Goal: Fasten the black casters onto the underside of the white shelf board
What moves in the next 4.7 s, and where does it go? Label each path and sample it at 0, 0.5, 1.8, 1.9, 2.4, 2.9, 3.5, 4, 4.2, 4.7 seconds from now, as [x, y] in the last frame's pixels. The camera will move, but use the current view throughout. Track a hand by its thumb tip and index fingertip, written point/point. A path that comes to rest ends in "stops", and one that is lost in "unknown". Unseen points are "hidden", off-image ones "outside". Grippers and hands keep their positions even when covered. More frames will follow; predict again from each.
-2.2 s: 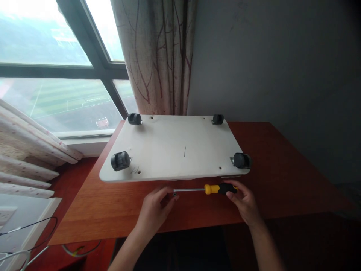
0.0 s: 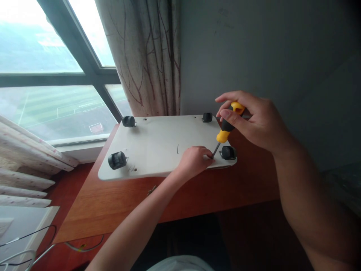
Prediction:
yellow and black screwdriver: [225, 133] [223, 138] [226, 138] [225, 139] [223, 139] [220, 140] [222, 140] [227, 142] [236, 138] [241, 156]
left hand: [212, 161]/[212, 160] [208, 162]/[212, 158] [182, 189]/[182, 167] [182, 189]/[182, 168] [182, 189]/[182, 168] [182, 189]/[182, 168] [182, 190]/[182, 168] [182, 190]/[182, 169] [182, 190]/[182, 169] [147, 201]/[151, 193]
right hand: [222, 114]/[216, 103] [222, 120]/[219, 113] [228, 123]/[232, 115] [230, 127]/[229, 116] [235, 122]/[228, 115] [233, 126]/[226, 112] [234, 131]/[230, 113] [230, 129]/[237, 110] [242, 123]/[251, 104] [250, 138]/[254, 124]

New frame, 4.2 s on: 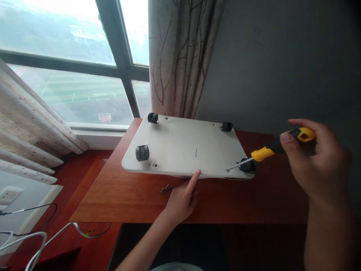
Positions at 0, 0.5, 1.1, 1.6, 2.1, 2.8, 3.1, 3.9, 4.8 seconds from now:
yellow and black screwdriver: [266, 151] [267, 170] [261, 173] [253, 176] [235, 179] [233, 179] [232, 180] [268, 131] [230, 97]
metal screw: hidden hidden hidden [180, 195] [193, 200] [195, 199] [195, 197] [213, 160] [215, 121]
left hand: [194, 193]/[198, 171] [160, 197]/[164, 190] [161, 190]/[163, 187] [177, 197]/[180, 192] [191, 202]/[195, 197] [195, 200]/[199, 195] [194, 198]/[198, 193] [216, 161]/[222, 154] [215, 119]/[220, 115]
right hand: [278, 138]/[288, 122] [282, 154]/[286, 140] [272, 159]/[275, 145] [268, 162]/[268, 149] [253, 165]/[251, 155] [244, 172]/[245, 155] [242, 173]/[244, 157] [281, 119]/[293, 87] [230, 84]/[233, 76]

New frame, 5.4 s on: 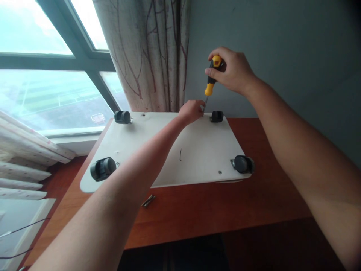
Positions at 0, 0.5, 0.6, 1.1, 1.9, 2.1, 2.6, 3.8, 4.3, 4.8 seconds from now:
left hand: [199, 113]/[205, 107] [192, 153]/[194, 145] [181, 169]/[187, 160] [168, 187]/[171, 179] [169, 186]/[171, 179] [168, 186]/[170, 179] stops
right hand: [205, 72]/[211, 62] [211, 59]/[221, 68] [213, 63]/[220, 68] [210, 69]/[218, 71] [202, 77]/[206, 73] [202, 72]/[211, 72] [212, 74]/[216, 71] [212, 79]/[212, 72] [205, 78]/[209, 70] [212, 77]/[215, 71]

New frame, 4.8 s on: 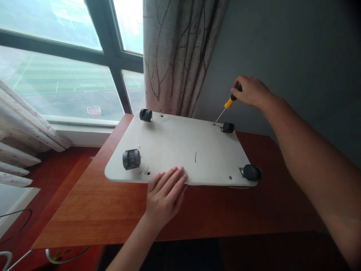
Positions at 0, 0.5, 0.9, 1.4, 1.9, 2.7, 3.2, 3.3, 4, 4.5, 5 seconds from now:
right hand: [231, 92]/[234, 88] [236, 94]/[235, 87] [236, 96]/[235, 88] [236, 98]/[232, 89] [226, 90]/[231, 85] [236, 96]/[235, 90] [239, 98]/[239, 90] [237, 97]/[240, 90] [237, 95]/[240, 90] [237, 95]/[242, 92] [230, 94]/[234, 89]

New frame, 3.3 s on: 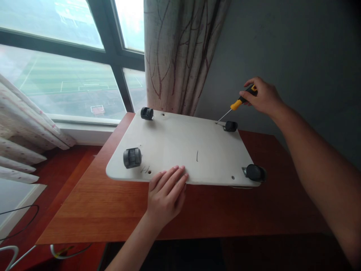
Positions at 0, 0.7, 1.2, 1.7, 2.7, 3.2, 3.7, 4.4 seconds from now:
right hand: [240, 95]/[243, 88] [240, 92]/[243, 88] [240, 92]/[245, 89] [233, 91]/[237, 86] [236, 91]/[236, 84] [236, 93]/[236, 84] [230, 89]/[243, 87] [243, 87]/[252, 84]

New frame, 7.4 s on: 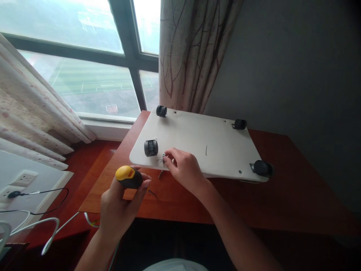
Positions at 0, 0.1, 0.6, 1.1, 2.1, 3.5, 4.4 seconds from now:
yellow and black screwdriver: [136, 181] [135, 182] [131, 177] [128, 134] [138, 139] [141, 141] [160, 127]
left hand: [147, 181]/[140, 172] [146, 182]/[139, 173] [143, 178]/[135, 166] [149, 131]/[130, 116] [156, 137]/[140, 122] [156, 143]/[146, 124] [168, 123]/[150, 96]
right hand: [165, 159]/[164, 158] [165, 159]/[164, 158] [181, 190]/[175, 184] [210, 192]/[203, 185] stops

